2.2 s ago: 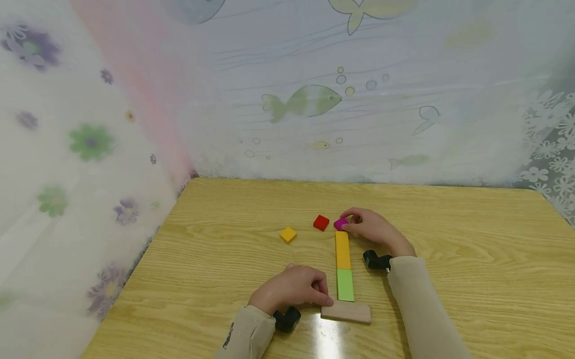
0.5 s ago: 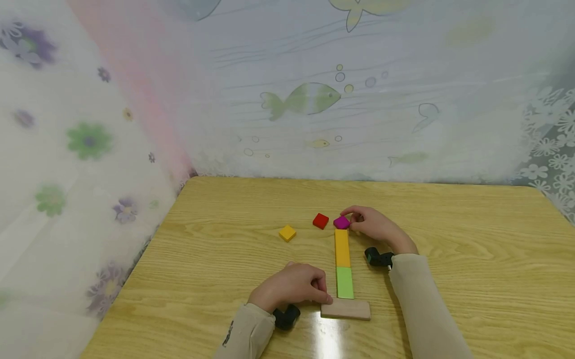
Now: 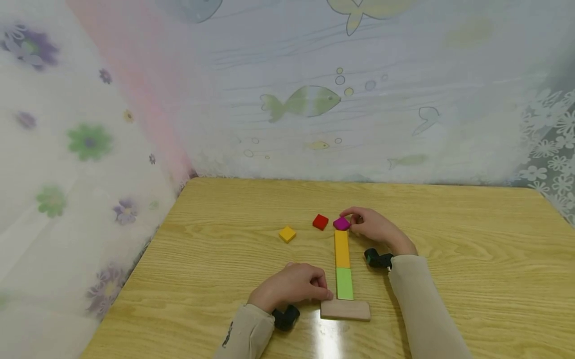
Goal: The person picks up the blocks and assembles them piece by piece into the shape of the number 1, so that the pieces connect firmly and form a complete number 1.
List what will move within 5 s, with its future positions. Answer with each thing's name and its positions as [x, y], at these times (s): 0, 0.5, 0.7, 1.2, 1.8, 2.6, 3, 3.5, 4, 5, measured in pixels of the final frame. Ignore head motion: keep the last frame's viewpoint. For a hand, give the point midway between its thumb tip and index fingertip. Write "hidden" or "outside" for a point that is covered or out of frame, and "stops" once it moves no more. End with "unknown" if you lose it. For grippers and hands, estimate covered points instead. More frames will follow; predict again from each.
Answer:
left hand: [326, 295] [318, 279] [318, 274] [319, 246] [322, 225] [328, 223] [326, 227] [319, 226] stops

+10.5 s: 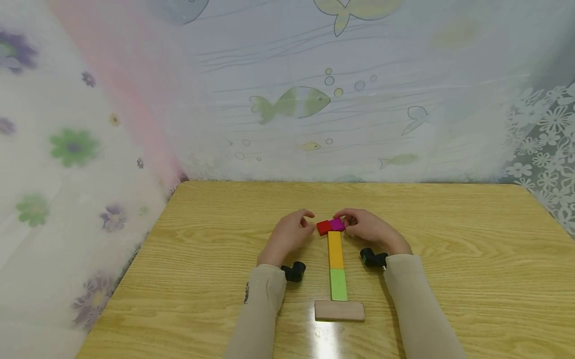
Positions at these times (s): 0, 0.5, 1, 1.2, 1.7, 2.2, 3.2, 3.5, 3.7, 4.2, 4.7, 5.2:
small yellow square block: [278, 236] [278, 236] [278, 236] [280, 237] [281, 237] [282, 236] [287, 231] [288, 230] [288, 229] [288, 228] [289, 228] [294, 229]
left hand: [313, 221] [295, 219] [278, 225] [277, 229] [278, 232] [280, 233] [285, 229] [286, 229] [285, 227] [288, 229] [289, 230] [294, 230]

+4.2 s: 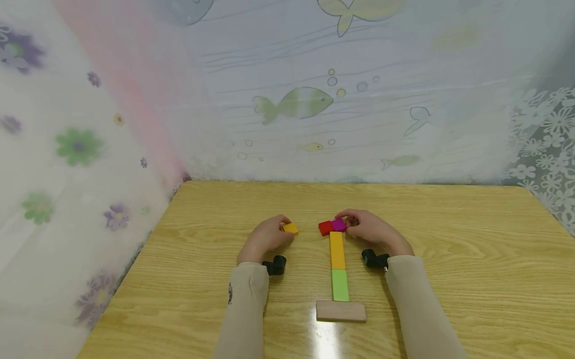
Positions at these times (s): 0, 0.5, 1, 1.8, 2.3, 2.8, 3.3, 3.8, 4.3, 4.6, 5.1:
small yellow square block: [290, 228] [291, 228] [296, 229] [303, 232] [306, 232] [308, 232] [309, 231] [313, 232] stops
left hand: [290, 229] [290, 230] [296, 230] [302, 232] [304, 232] [304, 233] [306, 233] [309, 233] stops

